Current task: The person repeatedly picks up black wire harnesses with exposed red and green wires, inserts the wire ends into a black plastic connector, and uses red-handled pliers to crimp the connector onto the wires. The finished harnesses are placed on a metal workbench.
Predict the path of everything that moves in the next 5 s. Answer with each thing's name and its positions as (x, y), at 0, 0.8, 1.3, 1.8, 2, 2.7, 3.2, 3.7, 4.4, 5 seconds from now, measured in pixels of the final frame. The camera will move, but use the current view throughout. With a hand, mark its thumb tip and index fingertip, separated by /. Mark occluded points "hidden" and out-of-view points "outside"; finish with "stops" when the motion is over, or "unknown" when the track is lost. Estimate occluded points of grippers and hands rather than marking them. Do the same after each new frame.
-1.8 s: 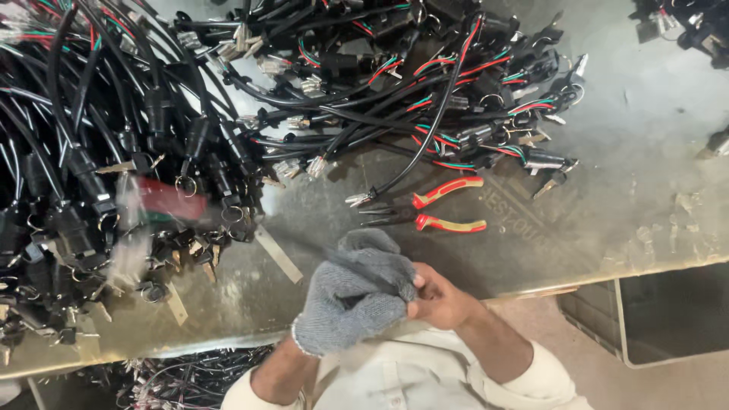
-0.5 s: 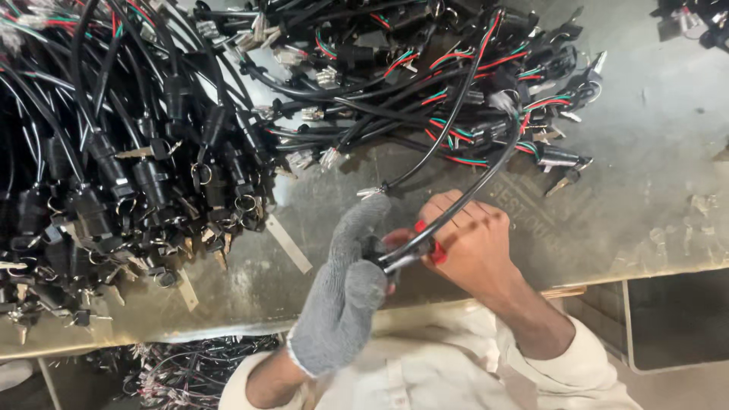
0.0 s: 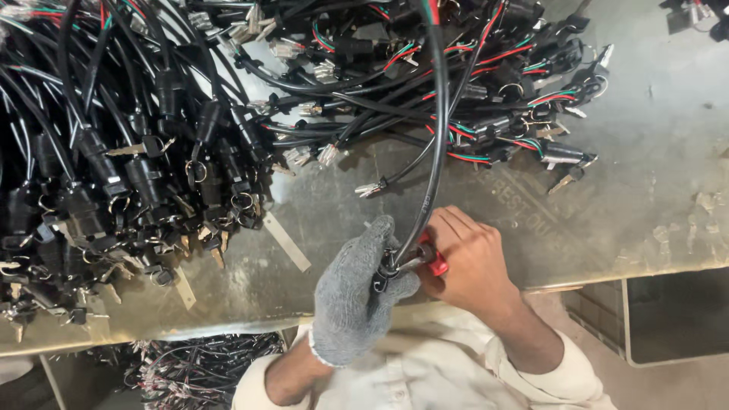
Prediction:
red-handled pliers: (428, 256) (425, 256) (421, 254) (452, 203) stops
black wire harness with key switch: (459, 93) (459, 93) (459, 93) (459, 93) (557, 52) (417, 320) (367, 300) (509, 384) (309, 219) (309, 239)
left hand: (413, 282)/(382, 222) (399, 279)/(378, 222) (398, 268)/(376, 214) (162, 196)/(117, 155) (316, 218)/(307, 192) (391, 214)/(403, 215) (396, 290)/(396, 272) (491, 334)/(488, 305) (382, 237)/(374, 215) (401, 256)/(335, 194)
right hand: (419, 262)/(425, 237) (413, 260)/(423, 238) (421, 264)/(424, 239) (439, 153)/(432, 123) (536, 58)/(542, 38) (459, 336)/(411, 342) (384, 302)/(386, 283) (716, 372)/(679, 388) (396, 256)/(391, 223) (429, 253)/(409, 219)

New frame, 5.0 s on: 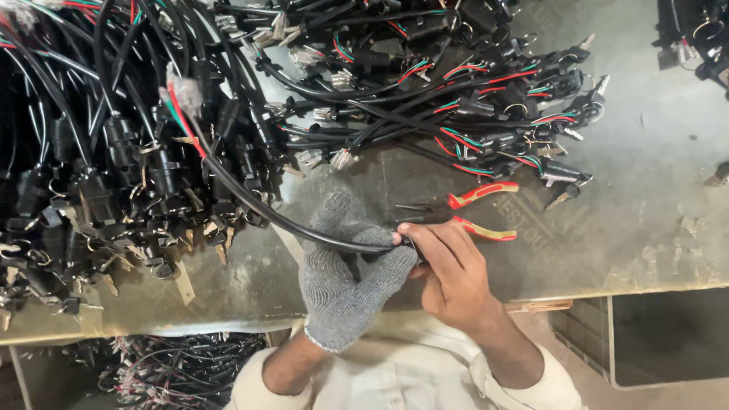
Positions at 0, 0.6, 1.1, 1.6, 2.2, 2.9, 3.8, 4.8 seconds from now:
red-handled pliers: (456, 211) (456, 211) (456, 211) (456, 211) (451, 244) (429, 260) (423, 271) (420, 238)
black wire harness with key switch: (319, 238) (356, 208) (350, 255) (385, 182) (441, 214) (431, 209) (440, 215) (461, 283)
left hand: (406, 260)/(346, 198) (410, 275)/(402, 228) (412, 309)/(421, 301) (392, 254)/(401, 219) (400, 285)/(419, 252) (412, 286)/(386, 224) (405, 280)/(393, 237) (400, 337)/(424, 265)
right hand: (429, 261)/(413, 226) (420, 256)/(411, 243) (412, 291)/(410, 284) (414, 264)/(424, 221) (436, 253)/(441, 237) (414, 271)/(415, 241) (408, 267)/(420, 246) (387, 264)/(423, 262)

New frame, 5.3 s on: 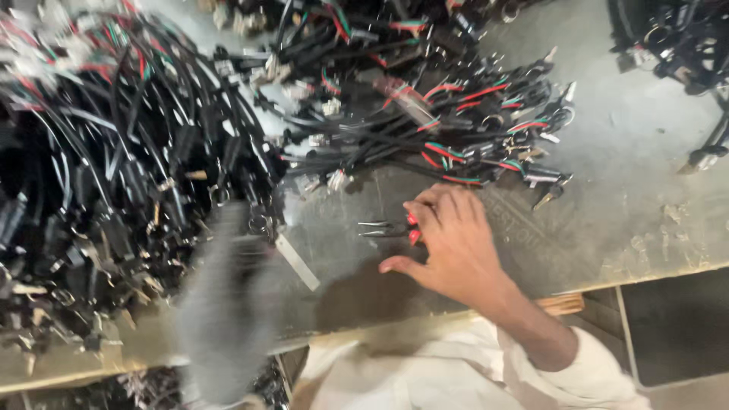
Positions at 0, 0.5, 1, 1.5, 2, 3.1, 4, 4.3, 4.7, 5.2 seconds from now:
red-handled pliers: (412, 229) (415, 212) stops
black wire harness with key switch: hidden (518, 119) (421, 238) (393, 371) (360, 257) (328, 234) (330, 282) (346, 239) (350, 241) (349, 211)
left hand: (279, 250)/(236, 196) (404, 257)/(380, 205) (404, 320)/(392, 282) (418, 302)/(427, 263) (357, 248)/(374, 249) (388, 255)/(386, 232) (401, 270)/(358, 234) (400, 289)/(392, 252) (412, 295)/(415, 256) (406, 275)/(409, 256)
right hand: (388, 253)/(415, 204) (516, 133)/(528, 136) (433, 247)/(407, 267) (412, 384)/(410, 366) (426, 269)/(423, 244) (411, 268)/(392, 251) (417, 268)/(407, 240) (421, 266)/(409, 245) (416, 281)/(408, 274) (416, 272)/(408, 246)

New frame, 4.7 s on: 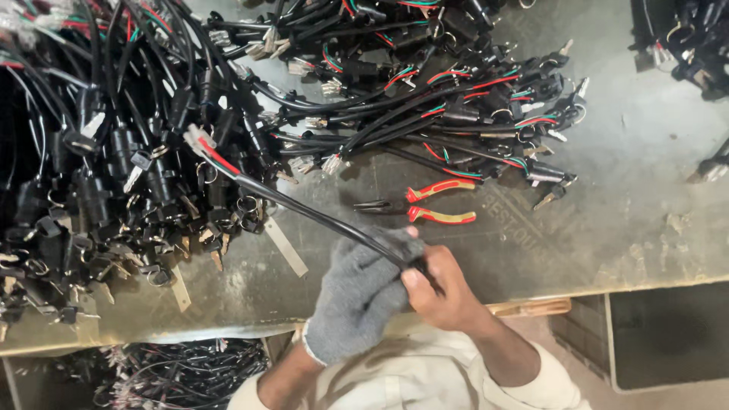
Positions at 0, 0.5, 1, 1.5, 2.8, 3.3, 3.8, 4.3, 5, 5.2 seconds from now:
red-handled pliers: (415, 205) (415, 205) (418, 207) (422, 249) (420, 265) (411, 268) (404, 253) (414, 213) stops
black wire harness with key switch: (345, 230) (346, 199) (354, 153) (431, 222) (438, 216) (434, 207) (425, 218) (327, 160) (130, 45) (130, 45)
black wire harness with key switch: hidden hidden hidden hidden hidden hidden hidden (459, 87) (395, 267) (362, 284)
left hand: (405, 289)/(412, 250) (400, 268)/(405, 249) (354, 252)/(365, 233) (369, 267)/(377, 228) (381, 279)/(365, 235) (386, 286)/(370, 232) (376, 279)/(363, 226) (223, 195)/(154, 146) (391, 288)/(397, 278) (360, 240)/(374, 235)
right hand: (410, 275)/(402, 267) (410, 264)/(404, 238) (413, 226)/(429, 187) (424, 252)/(411, 224) (415, 269)/(422, 253) (399, 273)/(409, 250) (392, 258)/(407, 237) (447, 125)/(467, 85) (423, 247)/(391, 247) (387, 274)/(389, 250)

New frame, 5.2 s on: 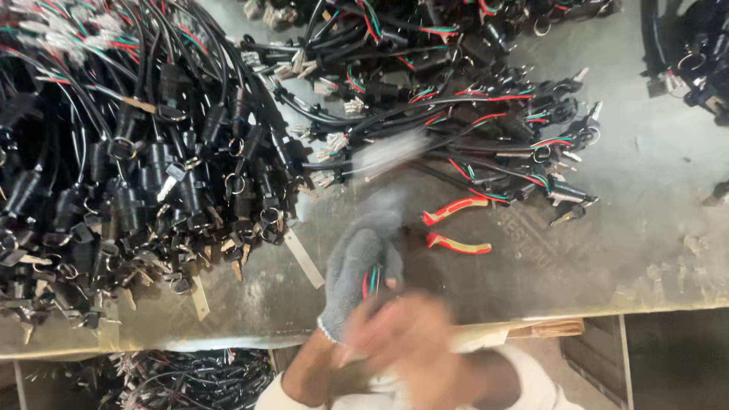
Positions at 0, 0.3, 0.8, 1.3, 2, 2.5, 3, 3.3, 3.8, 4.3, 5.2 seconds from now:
red-handled pliers: (433, 229) (433, 229) (433, 229) (433, 229) (433, 229) (433, 229) (433, 229) (433, 229) (433, 229) (433, 229) (458, 264)
black wire harness with key switch: (378, 298) (387, 332) (366, 317) (518, 355) (377, 276) (354, 276) (351, 238) (359, 227) (345, 250) (337, 292) (433, 209)
left hand: (376, 254)/(389, 250) (306, 251)/(351, 243) (353, 304)/(371, 290) (463, 344)/(463, 321) (392, 283)/(386, 256) (415, 294)/(390, 244) (409, 286)/(389, 244) (405, 280)/(388, 234) (420, 307)/(423, 272) (404, 308)/(411, 304) (399, 299)/(406, 268)
right hand: (404, 289)/(406, 265) (392, 345)/(393, 316) (418, 313)/(412, 271) (682, 379)/(658, 303) (437, 297)/(435, 252) (428, 297)/(418, 263) (413, 292)/(415, 261) (412, 287)/(407, 264) (414, 300)/(412, 288) (404, 319)/(398, 293) (434, 278)/(432, 257)

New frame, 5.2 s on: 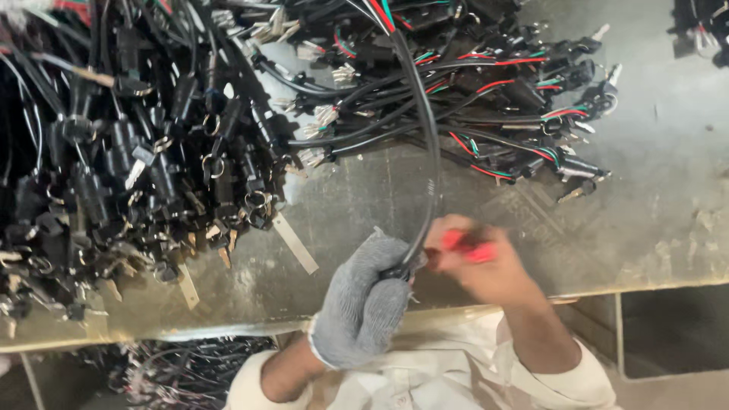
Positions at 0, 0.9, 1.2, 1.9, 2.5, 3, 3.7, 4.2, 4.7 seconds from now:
red-handled pliers: (458, 245) (431, 260) (440, 268) (441, 264) (445, 209) stops
black wire harness with key switch: (432, 188) (410, 187) (450, 200) (474, 220) hidden hidden hidden hidden hidden
black wire harness with key switch: (450, 107) (450, 107) (450, 107) (450, 107) (450, 107) (464, 109) (541, 304) (390, 299) (511, 351)
left hand: (396, 285)/(403, 252) (416, 287)/(384, 234) (394, 278)/(387, 239) (416, 318)/(416, 250) (186, 158)/(133, 117) (422, 264)/(418, 217) (445, 282)/(446, 258) (363, 292)/(387, 284) (531, 391)/(522, 353)
right hand: (432, 258)/(431, 237) (427, 268)/(429, 244) (439, 264)/(445, 253) (415, 267)/(429, 245) (450, 186)/(473, 146) (464, 131)/(480, 118) (559, 316)/(502, 309) (387, 301)/(393, 274) (719, 364)/(617, 394)

